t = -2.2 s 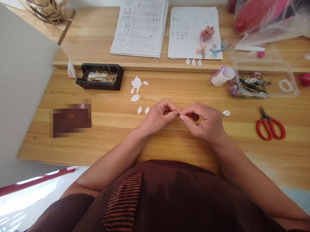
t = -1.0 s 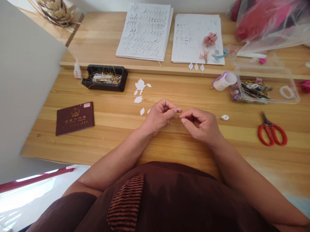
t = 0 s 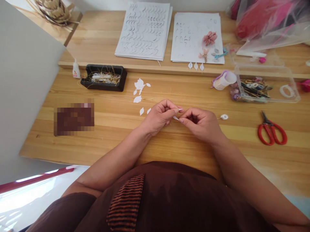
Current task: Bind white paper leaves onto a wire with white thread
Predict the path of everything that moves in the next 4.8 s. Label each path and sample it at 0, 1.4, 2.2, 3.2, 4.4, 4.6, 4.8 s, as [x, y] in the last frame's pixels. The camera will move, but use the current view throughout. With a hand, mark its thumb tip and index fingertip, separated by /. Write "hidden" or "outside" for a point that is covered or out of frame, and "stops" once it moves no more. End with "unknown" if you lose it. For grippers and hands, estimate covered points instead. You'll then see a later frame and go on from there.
white paper leaves on thread-wrapped wire: [179, 111] [180, 114] [178, 110] [180, 113] [184, 117] [181, 114] [179, 111]
left hand: [182, 109]/[174, 110] [182, 113]/[175, 113] [180, 109]/[173, 110] [183, 112]/[175, 113] [186, 118]/[179, 117] [184, 113]/[177, 114] [181, 109]/[174, 111]
right hand: [180, 119]/[183, 123] [185, 116]/[186, 118] [182, 118]/[184, 121] [186, 115]/[187, 117] [187, 111]/[188, 113] [183, 113]/[185, 115] [181, 117]/[183, 120]

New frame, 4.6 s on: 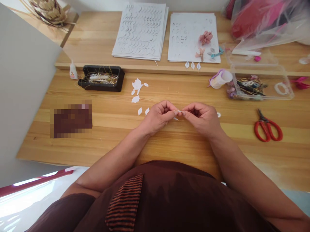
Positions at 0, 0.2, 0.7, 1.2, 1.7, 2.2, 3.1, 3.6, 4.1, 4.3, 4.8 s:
left hand: [182, 112]/[175, 113] [179, 108]/[171, 110] [184, 115]/[175, 115] [177, 107]/[170, 109] [182, 115]/[175, 115] [177, 108]/[170, 110] [184, 116]/[176, 116] [177, 108]/[170, 109] [180, 114]/[173, 114] [181, 117]/[175, 116] [184, 114]/[176, 115]
right hand: [181, 112]/[182, 114] [179, 116]/[181, 119] [186, 109]/[187, 111] [181, 115]/[182, 117] [185, 110]/[186, 112] [181, 115]/[182, 117] [182, 112]/[183, 113] [179, 116]/[179, 118] [181, 117]/[180, 120] [182, 115]/[183, 118] [180, 111]/[184, 113]

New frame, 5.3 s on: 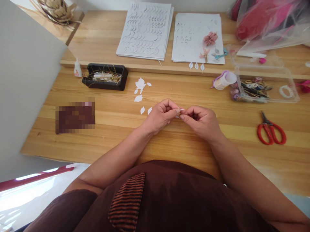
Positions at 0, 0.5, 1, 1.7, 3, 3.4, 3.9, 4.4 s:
left hand: [184, 109]/[175, 110] [183, 111]/[175, 111] [187, 115]/[179, 116] [180, 108]/[173, 109] [182, 109]/[175, 110] [182, 113]/[176, 113] [186, 112]/[177, 113] [182, 112]/[176, 112]
right hand: [180, 115]/[185, 120] [185, 115]/[184, 118] [185, 110]/[189, 112] [181, 117]/[183, 119] [182, 116]/[184, 119] [185, 116]/[184, 119] [184, 111]/[186, 114] [183, 118]/[183, 120]

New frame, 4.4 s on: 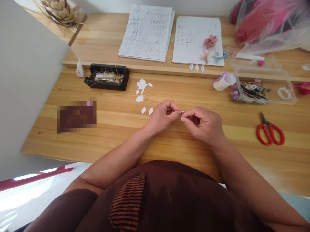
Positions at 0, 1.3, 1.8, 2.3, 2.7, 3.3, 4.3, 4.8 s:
white paper leaves on thread-wrapped wire: [181, 113] [185, 118] [182, 111] [184, 116] [182, 110] [186, 120] [177, 106] [181, 109]
left hand: [183, 112]/[177, 112] [187, 118]/[180, 117] [185, 109]/[177, 111] [185, 116]/[178, 115] [184, 109]/[178, 111] [187, 120]/[180, 119] [179, 104]/[172, 107] [184, 108]/[176, 110]
right hand: [184, 118]/[184, 120] [188, 113]/[189, 115] [182, 116]/[183, 119] [187, 113]/[187, 115] [186, 112]/[186, 114] [189, 111]/[188, 114] [185, 115]/[184, 101] [184, 115]/[182, 104]

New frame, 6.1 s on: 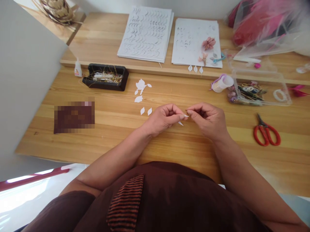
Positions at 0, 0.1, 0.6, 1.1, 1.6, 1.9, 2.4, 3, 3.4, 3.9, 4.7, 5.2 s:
white paper leaves on thread-wrapped wire: [185, 117] [183, 113] [183, 116] [182, 113] [184, 118] [186, 119] [178, 110] [184, 118] [183, 115] [183, 113] [185, 120] [185, 124]
left hand: [189, 116]/[180, 118] [186, 112]/[179, 114] [184, 116]/[177, 116] [185, 112]/[178, 114] [185, 118]/[179, 118] [190, 121]/[182, 120] [180, 108]/[176, 110] [186, 119]/[181, 119] [189, 114]/[182, 116] [187, 113]/[181, 113] [185, 120]/[181, 120] [185, 126]/[183, 125]
right hand: [187, 112]/[187, 113] [185, 114]/[185, 116] [187, 115]/[184, 117] [184, 116]/[183, 117] [187, 114]/[186, 116] [186, 112]/[186, 113] [184, 117]/[181, 117] [187, 112]/[186, 112] [185, 112]/[185, 113] [185, 115]/[183, 116] [190, 112]/[189, 113] [188, 112]/[187, 113]

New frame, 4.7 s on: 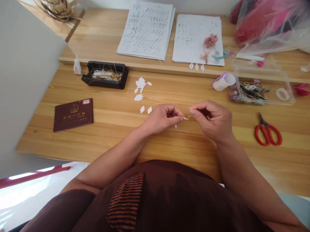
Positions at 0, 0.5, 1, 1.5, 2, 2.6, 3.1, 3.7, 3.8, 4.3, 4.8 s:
white paper leaves on thread-wrapped wire: [185, 119] [185, 123] [185, 120] [180, 108] [179, 107] [179, 106] [180, 109] [186, 117] [184, 112] [183, 116] [184, 113]
left hand: [185, 119]/[182, 119] [185, 125]/[183, 124] [188, 122]/[184, 121] [183, 107]/[178, 109] [183, 107]/[178, 107] [184, 105]/[178, 107] [181, 109]/[177, 110] [187, 117]/[183, 117] [185, 112]/[180, 114] [183, 117]/[180, 118] [186, 113]/[181, 114]
right hand: [191, 111]/[189, 112] [188, 111]/[187, 112] [185, 113]/[183, 113] [183, 115]/[180, 116] [183, 114]/[180, 114] [183, 115]/[180, 115] [183, 118]/[179, 119] [188, 112]/[186, 114] [186, 113]/[185, 116] [187, 115]/[186, 118] [184, 114]/[185, 116]

